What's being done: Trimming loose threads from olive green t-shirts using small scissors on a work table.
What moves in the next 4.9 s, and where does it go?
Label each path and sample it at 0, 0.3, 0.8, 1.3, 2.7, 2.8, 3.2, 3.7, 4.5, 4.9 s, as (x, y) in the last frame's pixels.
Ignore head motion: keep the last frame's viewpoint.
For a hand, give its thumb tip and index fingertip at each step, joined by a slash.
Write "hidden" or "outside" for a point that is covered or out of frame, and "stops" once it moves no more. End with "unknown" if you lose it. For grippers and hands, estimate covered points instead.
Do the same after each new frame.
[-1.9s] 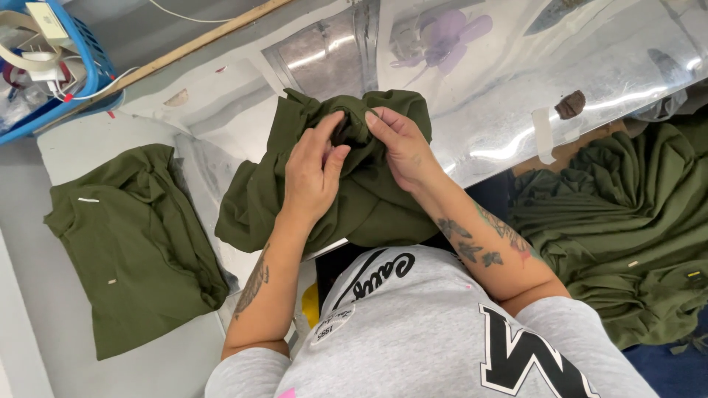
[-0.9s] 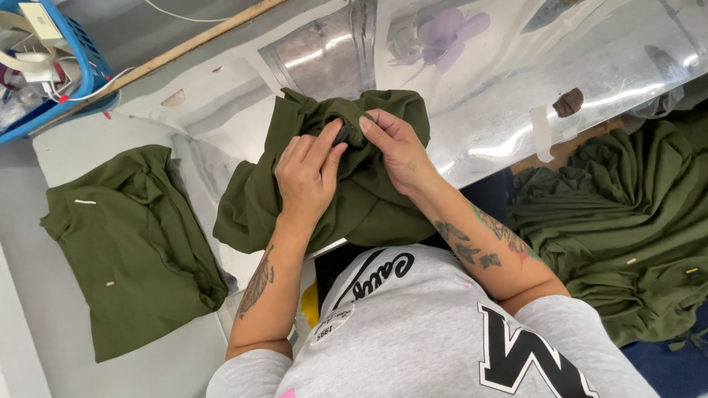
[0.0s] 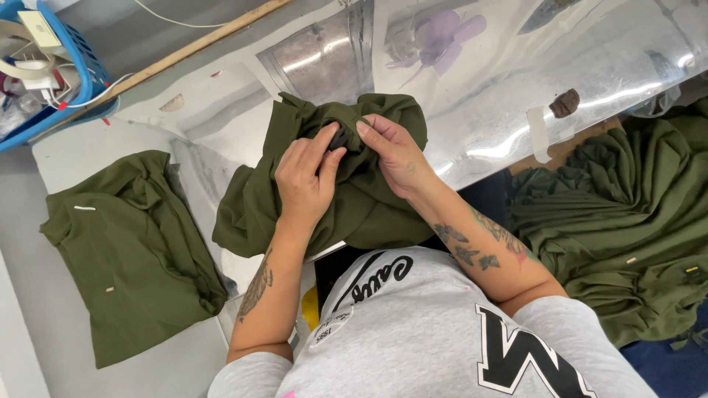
small pink-handled thread snips: (334, 143) (339, 144) (316, 151) (322, 157) (322, 156) (322, 156) (322, 158) (325, 151) (323, 149) (334, 151)
left hand: (341, 147)/(335, 123) (343, 147)/(340, 130) (332, 140)/(331, 137) (332, 150)/(333, 152) (335, 145)/(328, 134) (332, 141)/(330, 136) (332, 150)/(332, 149) (330, 138)/(333, 134) (323, 141)/(332, 133) (332, 153)/(338, 147)
right hand: (358, 123)/(353, 133) (359, 125)/(354, 134) (348, 132)/(346, 137) stops

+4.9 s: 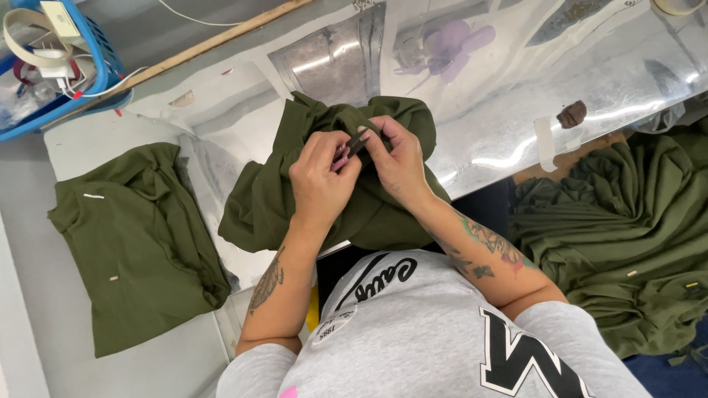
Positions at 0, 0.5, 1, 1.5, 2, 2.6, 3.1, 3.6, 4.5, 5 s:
small pink-handled thread snips: (347, 150) (333, 148) (327, 138) (329, 141) (324, 140) (330, 150) (342, 145) (333, 157) (328, 152) (320, 124)
left hand: (345, 152)/(352, 146) (344, 136)/(336, 127) (341, 130)/(335, 126) (345, 133)/(345, 124) (343, 136)/(337, 128) (344, 137)/(343, 134) (340, 139)/(348, 137) (347, 151)/(345, 148) (347, 145)/(339, 131) (346, 126)/(348, 130)
right hand: (361, 129)/(359, 134) (363, 129)/(357, 137) (352, 139)/(361, 126) (356, 140)/(356, 130) (357, 139)/(356, 132) (362, 128)/(359, 134) (356, 136)/(359, 136) (365, 124)/(362, 129) (364, 127)/(359, 133) (352, 132)/(357, 117)

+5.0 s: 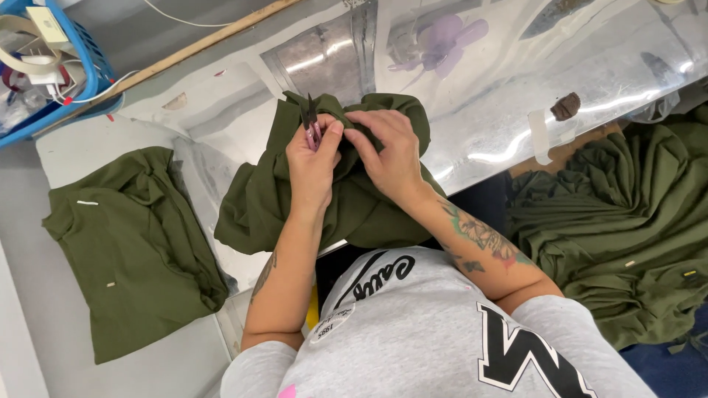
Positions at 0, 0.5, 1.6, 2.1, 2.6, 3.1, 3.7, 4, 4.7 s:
small pink-handled thread snips: (312, 124) (314, 135) (322, 139) (323, 146) (340, 152) (344, 148) (319, 151) (325, 141) (331, 143)
left hand: (338, 125)/(340, 129) (337, 126)/(332, 123) (344, 130)/(340, 125) (344, 137)/(334, 117) (329, 142)/(335, 136) (330, 145)/(331, 143) (332, 152)/(322, 122) (327, 153)/(321, 127) (330, 152)/(327, 130)
right hand: (344, 131)/(348, 116) (353, 128)/(350, 119) (355, 130)/(351, 125) (353, 130)/(352, 128) (346, 138)/(343, 133) (342, 140)/(343, 134) (345, 134)/(345, 129) (345, 131)/(347, 125) (345, 136)/(345, 131)

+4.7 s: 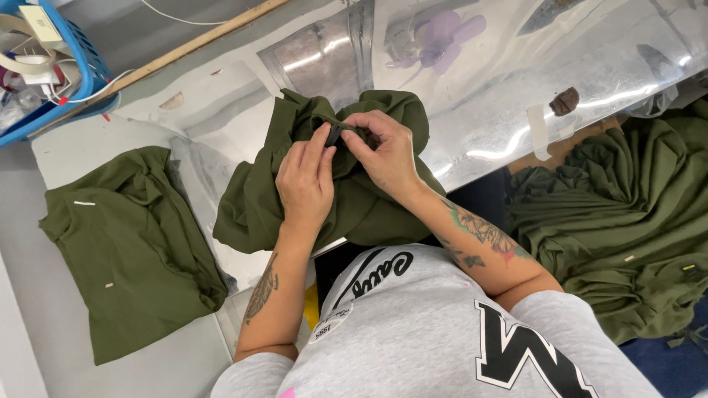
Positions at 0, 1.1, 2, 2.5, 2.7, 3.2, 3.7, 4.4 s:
small pink-handled thread snips: (331, 138) (336, 138) (316, 149) (337, 145) (347, 142) (331, 143) (350, 139) (334, 141)
left hand: (330, 148)/(327, 125) (335, 148)/(331, 126) (334, 136)/(329, 131) (342, 130)/(346, 130) stops
right hand: (345, 131)/(345, 126) (348, 133)/(346, 125) (345, 132)/(349, 122) (354, 127)/(352, 126) (356, 128)/(354, 131) (359, 128)/(357, 125) (357, 131)/(357, 136) (356, 126)/(353, 126)

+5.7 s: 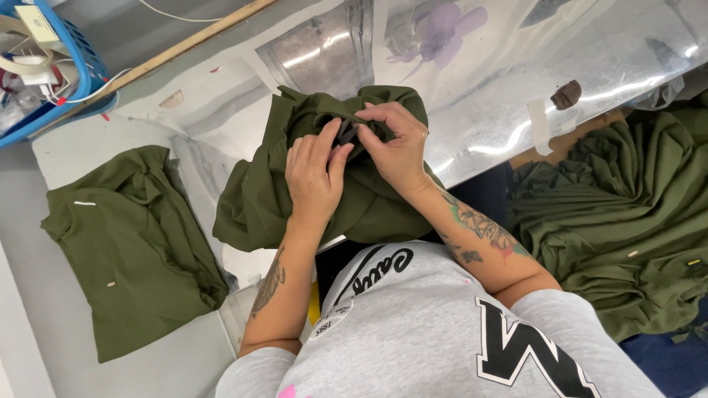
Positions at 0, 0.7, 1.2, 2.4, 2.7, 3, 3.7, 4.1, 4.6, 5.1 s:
small pink-handled thread snips: (342, 136) (343, 134) (333, 132) (331, 141) (340, 147) (342, 147) (343, 142) (343, 145) (342, 142) (320, 104)
left hand: (348, 144)/(339, 120) (344, 143)/(337, 122) (335, 142)/(329, 119) (331, 149)/(345, 128) (342, 155)/(355, 142) (343, 156)/(356, 141) (342, 155)/(359, 142) (345, 154)/(359, 139) (338, 147)/(353, 133) (331, 114)/(339, 103)
right hand: (358, 119)/(358, 114) (354, 127)/(355, 121) (352, 126)/(356, 120) (368, 125)/(375, 100) (368, 125)/(377, 100) (366, 128)/(377, 103) (369, 123)/(370, 96) (370, 122)/(375, 97) (368, 117)/(372, 90) (373, 122)/(363, 109)

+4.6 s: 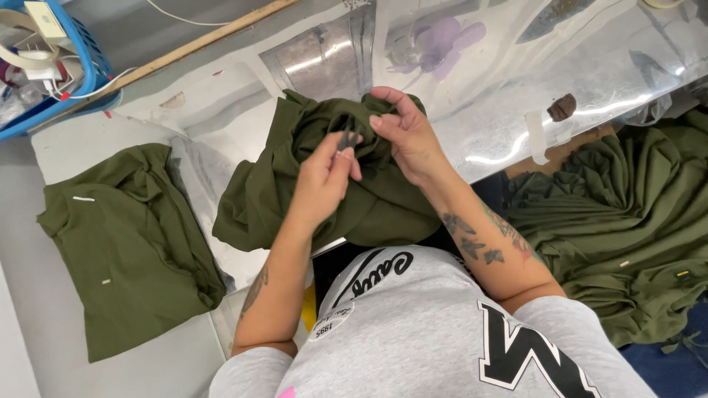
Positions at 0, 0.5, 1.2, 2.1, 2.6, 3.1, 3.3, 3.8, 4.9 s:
small pink-handled thread snips: (346, 144) (325, 105) (330, 117) (353, 133) (342, 141) (349, 129) (355, 132) (356, 135) (265, 130)
left hand: (342, 148)/(358, 135) (336, 116)/(344, 105) (356, 124)/(345, 93) (348, 133)/(352, 130) (343, 135)/(348, 136) (354, 141)/(347, 117) (355, 141)/(350, 119) (353, 142)/(351, 120) (278, 118)/(270, 144)
right hand: (372, 120)/(377, 95) (376, 126)/(367, 113) (374, 116)/(365, 120) (362, 122)/(368, 125) (362, 121)/(366, 123) (371, 117)/(365, 124) (370, 117)/(365, 126) (370, 119)/(364, 127) (389, 96)/(399, 102)

